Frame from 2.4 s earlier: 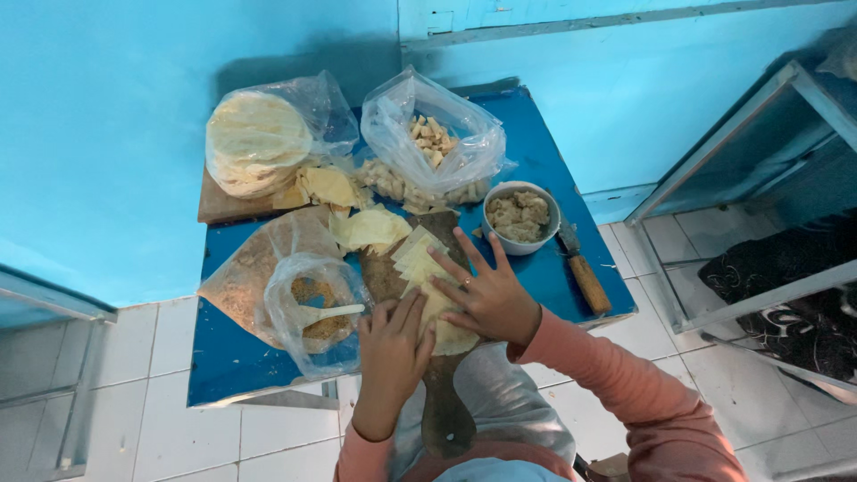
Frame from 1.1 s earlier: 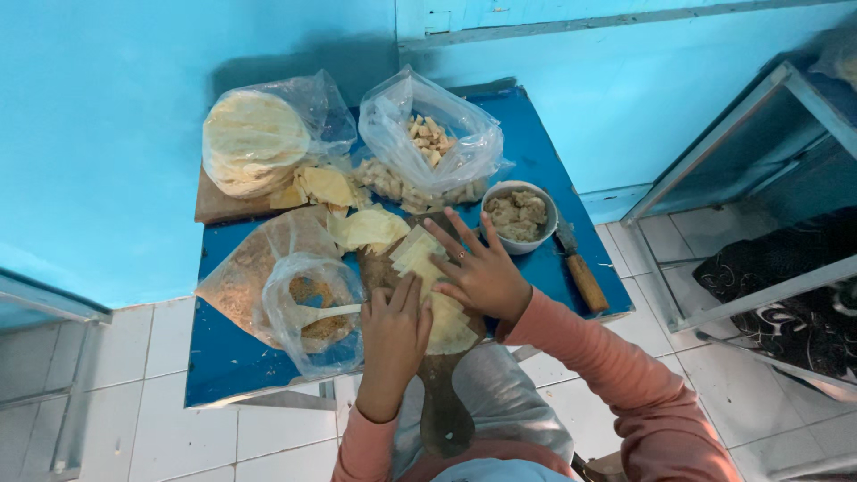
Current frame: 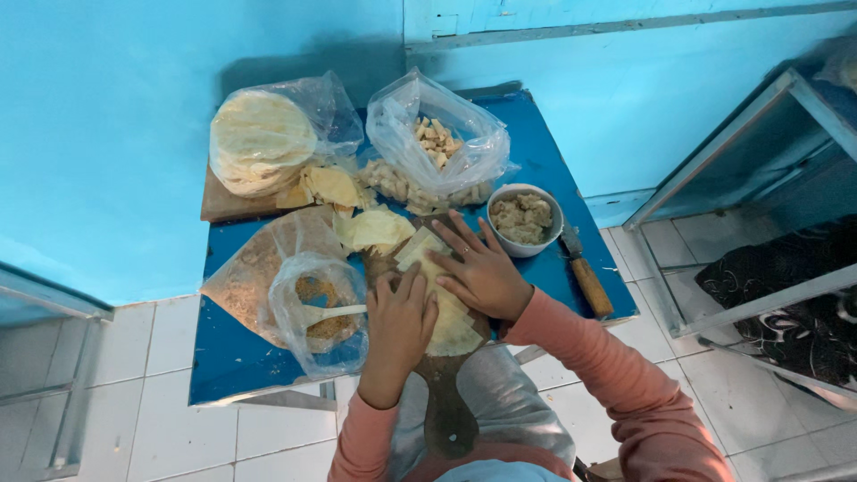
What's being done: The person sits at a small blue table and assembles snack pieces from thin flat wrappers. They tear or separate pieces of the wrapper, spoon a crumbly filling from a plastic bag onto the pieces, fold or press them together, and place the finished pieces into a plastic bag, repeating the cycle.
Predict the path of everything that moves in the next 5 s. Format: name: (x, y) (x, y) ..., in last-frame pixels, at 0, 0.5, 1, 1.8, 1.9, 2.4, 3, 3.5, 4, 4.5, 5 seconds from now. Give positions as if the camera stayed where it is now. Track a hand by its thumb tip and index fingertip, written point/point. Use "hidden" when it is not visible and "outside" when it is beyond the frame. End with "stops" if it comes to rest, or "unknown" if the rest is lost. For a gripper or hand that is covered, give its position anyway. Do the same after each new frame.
left hand: (434, 297)/(423, 276) (434, 295)/(424, 274) (434, 297)/(424, 275) (433, 296)/(423, 275) (433, 297)/(424, 274) (433, 297)/(423, 274) (433, 296)/(423, 274) (430, 297)/(422, 274) (427, 294)/(419, 275) (405, 453)/(391, 458) (405, 475)/(388, 468)
right hand: (438, 281)/(428, 254) (437, 279)/(427, 249) (437, 258)/(419, 240) (439, 261)/(435, 228) (439, 268)/(433, 241) (433, 272)/(431, 238) (416, 267)/(421, 223) (421, 263)/(420, 224) (428, 251)/(421, 221) (359, 310)/(345, 284) (350, 309)/(337, 292)

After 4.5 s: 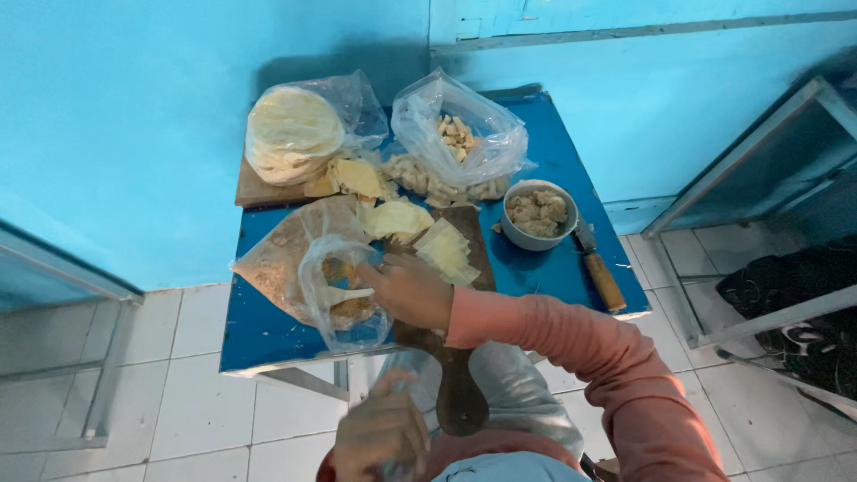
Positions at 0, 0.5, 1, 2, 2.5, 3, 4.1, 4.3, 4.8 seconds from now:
white plastic spoon: (345, 295) (350, 298) (350, 275) (374, 279) (486, 299) (472, 327) (342, 294) stops
left hand: (417, 431)/(403, 437) (415, 461)/(398, 453) (415, 468)/(396, 447) (372, 422)/(366, 412) (439, 333)/(425, 326) (439, 328)/(430, 330) (446, 338)/(451, 324) (447, 338)/(451, 326) (446, 337)/(445, 320)
right hand: (376, 299)/(364, 273) (368, 297)/(356, 280) (362, 270)/(364, 259) (400, 261)/(408, 243) (525, 291)/(541, 279) (518, 374)/(522, 368) (481, 339)/(490, 299) (481, 328)/(491, 295) (455, 335)/(469, 320)

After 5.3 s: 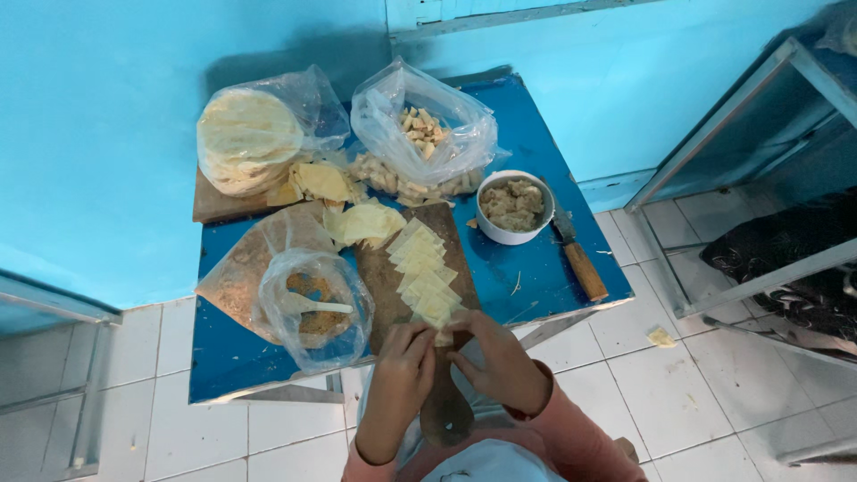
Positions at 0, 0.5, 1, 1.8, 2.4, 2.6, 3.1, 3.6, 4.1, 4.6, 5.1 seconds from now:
thin pale wrapper piece: (443, 337) (440, 326) (442, 321) (436, 315) (430, 298) (449, 274) (459, 260) (460, 117) hidden hidden hidden
left hand: (430, 348)/(433, 332) (433, 333)/(433, 327) (434, 326)/(435, 320) (427, 316)/(428, 310) (422, 300)/(419, 288) (423, 300)/(412, 278) (428, 298)/(420, 292) (430, 304)/(420, 300) (441, 315)/(430, 297) (437, 312)/(428, 294) (428, 309)/(412, 283)
right hand: (455, 352)/(457, 323) (450, 340)/(452, 312) (455, 326)/(450, 299) (447, 320)/(440, 295) (439, 306)/(434, 284) (448, 281)/(457, 254) (467, 258)/(471, 229) (453, 137)/(485, 73) (348, 305)/(323, 284) (329, 281)/(321, 262) (337, 289)/(341, 267)

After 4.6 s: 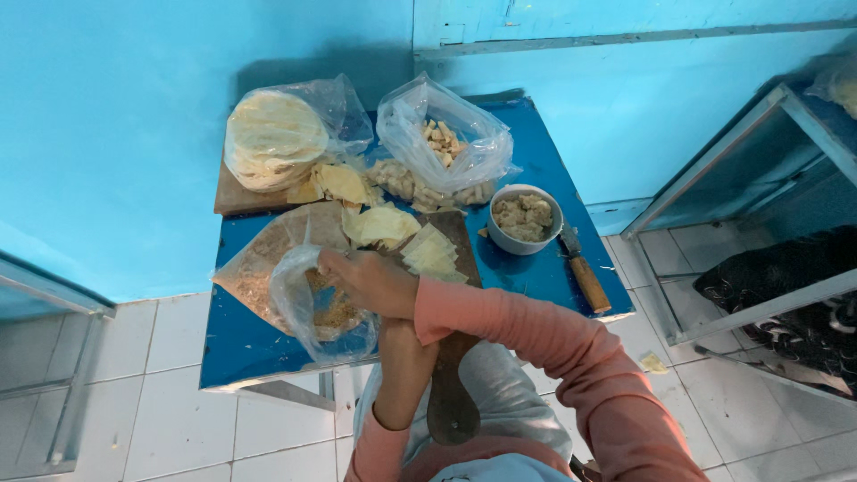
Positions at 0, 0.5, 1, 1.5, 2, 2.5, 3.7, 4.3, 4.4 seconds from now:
white plastic spoon: (335, 295) (332, 300) (336, 303) (368, 274) (462, 272) (462, 322) (355, 312) stops
thin pale wrapper piece: hidden hidden hidden (454, 313) (447, 319) (441, 341) stops
left hand: (441, 319)/(433, 301) (433, 316)/(418, 289) (436, 315)/(423, 303) (439, 310)/(432, 308) (427, 318)/(418, 314) (419, 337)/(409, 324) (416, 356)/(423, 341) (427, 353)/(426, 342) (428, 353)/(427, 341)
right hand: (337, 282)/(331, 263) (345, 290)/(351, 269) (346, 293)/(348, 272) (390, 253)/(400, 231) (501, 260)/(518, 245) (497, 319)/(517, 313) (432, 311)/(431, 268) (454, 341)/(468, 303) (450, 343)/(463, 307)

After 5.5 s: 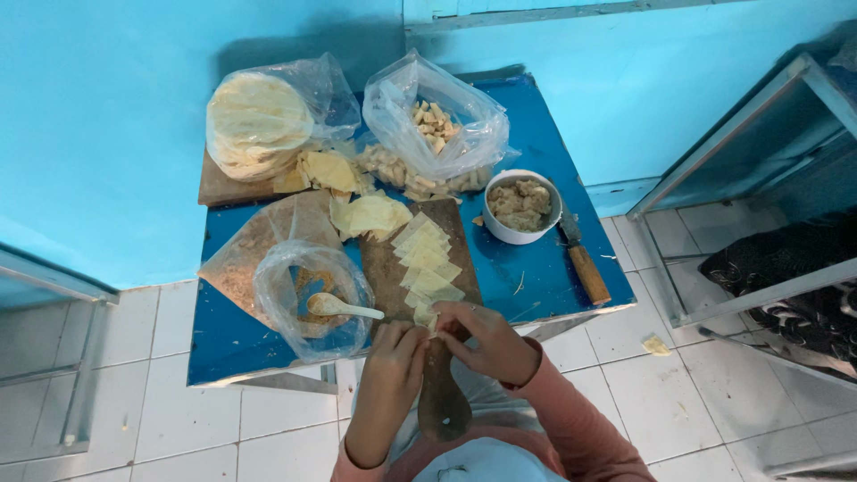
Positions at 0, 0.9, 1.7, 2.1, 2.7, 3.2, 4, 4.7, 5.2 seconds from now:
white plastic spoon: (345, 308) (345, 308) (345, 308) (345, 308) (345, 308) (345, 308) (345, 308) (346, 283) (368, 269)
thin pale wrapper piece: (430, 324) (423, 322) (417, 316) (416, 310) (421, 297) (431, 305) hidden hidden hidden
left hand: (426, 349)/(427, 332) (423, 344)/(422, 329) (414, 325)/(413, 319) (412, 317)/(411, 312) (413, 311)/(404, 291) (426, 310)/(409, 286) (421, 299)/(410, 290) (423, 305)/(405, 284) (415, 309)/(408, 298)
right hand: (443, 341)/(436, 310) (438, 335)/(426, 307) (426, 327)/(421, 305) (430, 319)/(420, 303) (434, 293)/(440, 260) (442, 304)/(435, 266) (376, 268)/(368, 241) (362, 264)/(343, 246) (387, 243)/(386, 223)

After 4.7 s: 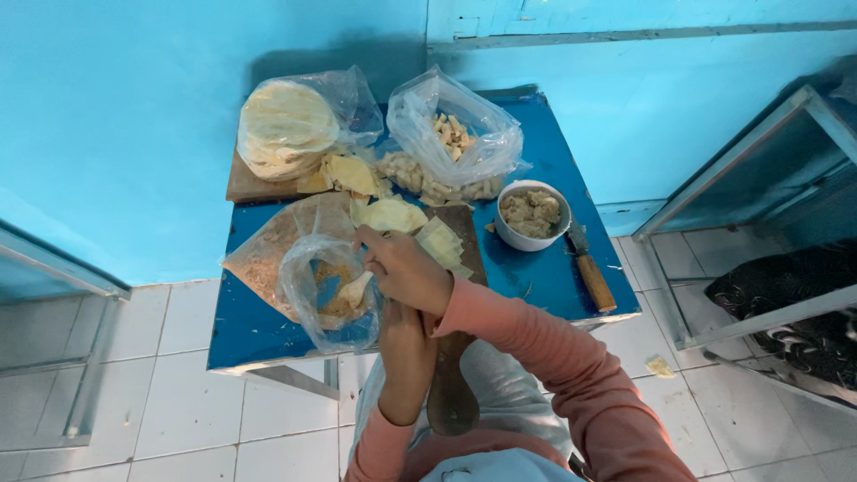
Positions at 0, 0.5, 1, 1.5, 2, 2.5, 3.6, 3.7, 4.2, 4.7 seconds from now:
white plastic spoon: (362, 281) (382, 270) (461, 294) (451, 321) (375, 290) (354, 298) stops
left hand: (431, 310)/(415, 288) (424, 313)/(418, 301) (413, 321)/(408, 312) (415, 319)/(410, 319) (421, 327)/(420, 322) (424, 329)/(425, 315) (426, 328)/(425, 314) (425, 329)/(425, 314) (435, 340)/(429, 318) (425, 329)/(427, 318)
right hand: (375, 266)/(359, 247) (400, 247)/(400, 228) (487, 283)/(497, 271) (487, 351)/(485, 344) (412, 288)/(409, 259) (461, 318)/(465, 284) (440, 324)/(450, 299) (438, 326)/(445, 302) (448, 329)/(439, 304) (443, 324)/(437, 297)

